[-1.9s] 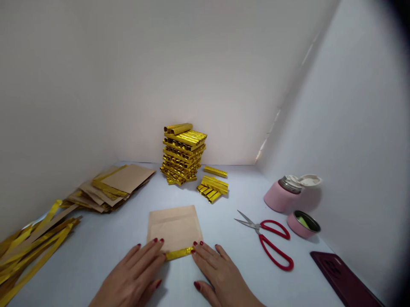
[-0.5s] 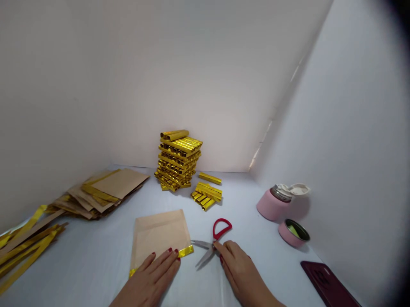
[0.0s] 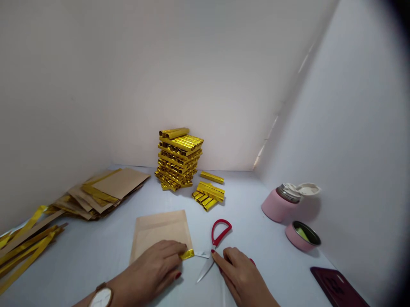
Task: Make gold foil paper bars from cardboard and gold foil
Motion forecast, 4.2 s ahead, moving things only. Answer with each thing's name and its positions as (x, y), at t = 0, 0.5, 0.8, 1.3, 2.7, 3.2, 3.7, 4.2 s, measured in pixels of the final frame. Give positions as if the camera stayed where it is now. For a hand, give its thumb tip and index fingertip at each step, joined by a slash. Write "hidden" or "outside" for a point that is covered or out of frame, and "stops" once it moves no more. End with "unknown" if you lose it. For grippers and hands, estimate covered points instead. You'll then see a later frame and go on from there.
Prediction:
red-handled scissors: (213, 253) (212, 252) (212, 253) (212, 253) (200, 256) (199, 259) (195, 261) (191, 262)
narrow gold foil strip: (186, 255) hidden hidden hidden (180, 254) (179, 256) (176, 256) (168, 261)
left hand: (182, 272)/(188, 268) (185, 292)/(197, 251) (187, 292)/(196, 252) (187, 292)/(195, 249) (167, 255)/(187, 254) (167, 256)/(187, 253) (168, 256)/(187, 253) (162, 259)/(180, 255)
right hand: (226, 267)/(211, 253) (223, 266)/(210, 254) (223, 267)/(211, 258) (223, 267)/(211, 256) (211, 269)/(199, 258) (210, 272)/(198, 260) (207, 274)/(195, 264) (204, 274)/(192, 263)

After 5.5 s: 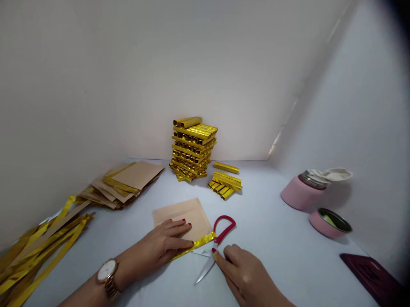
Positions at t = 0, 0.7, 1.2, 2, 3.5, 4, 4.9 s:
red-handled scissors: (213, 252) (208, 253) (205, 256) (199, 258) (185, 262) (181, 263) (273, 235)
narrow gold foil strip: (191, 247) (191, 247) (191, 248) (189, 248) (184, 250) (174, 256) (190, 246)
left hand: (183, 247)/(197, 244) (179, 248)/(195, 244) (179, 248)/(195, 244) (173, 250)/(188, 249) stops
right hand: (227, 263)/(212, 253) (221, 266)/(207, 255) (220, 269)/(204, 257) (215, 271)/(199, 260) (200, 275)/(186, 265) (195, 275)/(182, 266) (231, 232)/(229, 234)

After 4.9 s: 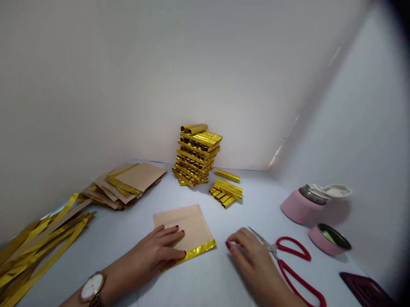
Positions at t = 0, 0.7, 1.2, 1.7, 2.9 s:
brown-backed gold foil sheet: (183, 231) (184, 233) (181, 236) (183, 241) (188, 249)
narrow gold foil strip: (191, 254) (192, 249) (58, 213) hidden hidden
left hand: (175, 258)/(189, 256) (179, 245)/(184, 253) (77, 221)/(76, 209) (181, 265)/(183, 259) (169, 261)/(172, 248)
right hand: (232, 242)/(230, 244) (212, 240)/(215, 255) (210, 240)/(215, 255) (212, 250)/(212, 257) (214, 261)/(217, 268)

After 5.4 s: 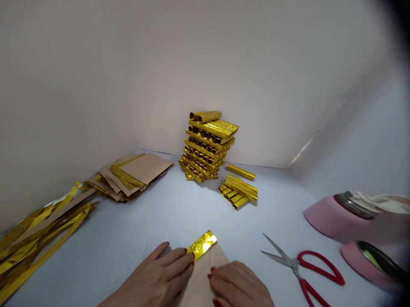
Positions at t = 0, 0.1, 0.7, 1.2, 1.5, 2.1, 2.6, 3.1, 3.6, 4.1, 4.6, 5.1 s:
brown-backed gold foil sheet: (202, 269) (202, 274) (193, 275) (199, 271) (198, 270) (192, 263) (192, 260) (192, 256) (192, 257) (191, 257) (190, 258) (196, 260)
left hand: (182, 277)/(200, 271) (183, 280)/(201, 274) (167, 281)/(184, 250) (185, 277)/(193, 243) (182, 297)/(191, 244) (194, 301)/(196, 276) (181, 277)/(185, 287) (168, 267)/(178, 255) (168, 269)/(177, 247) (177, 297)/(193, 279) outside/(176, 283) (172, 253)/(199, 231)
right hand: (211, 294)/(204, 279) (209, 292)/(205, 263) (216, 282)/(211, 243) (216, 280)/(209, 244) (227, 268)/(223, 239) (215, 295)/(210, 282) (219, 279)/(211, 284) (223, 268)/(222, 278) (224, 268)/(226, 279) (220, 273)/(214, 257) outside/(212, 279) outside/(214, 281)

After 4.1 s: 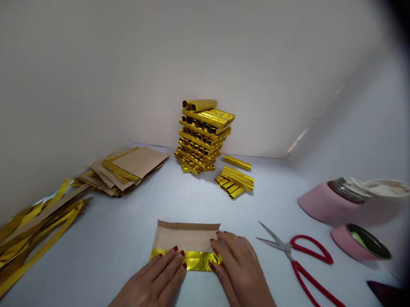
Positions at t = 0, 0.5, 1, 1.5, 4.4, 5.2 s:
brown-backed gold foil sheet: (188, 246) (187, 248) (193, 249) (189, 249) (178, 263) (176, 250)
left hand: (174, 285)/(190, 267) outside/(173, 272) (168, 244)/(195, 222) (178, 257)/(191, 242) (190, 232)/(196, 207) (188, 204)/(191, 189)
right hand: (216, 261)/(211, 245) (215, 299)/(209, 265) outside/(211, 268) (222, 289)/(212, 268) unknown

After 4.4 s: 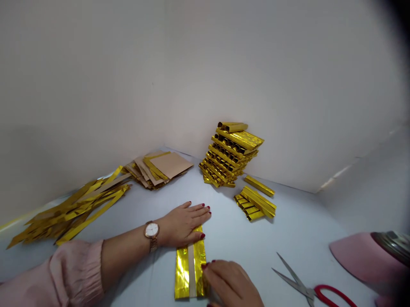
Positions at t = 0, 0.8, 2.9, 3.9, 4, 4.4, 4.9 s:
brown-backed gold foil sheet: (191, 263) (191, 250) (192, 241) stops
left hand: (206, 238)/(214, 217) (206, 212)/(210, 199) unknown

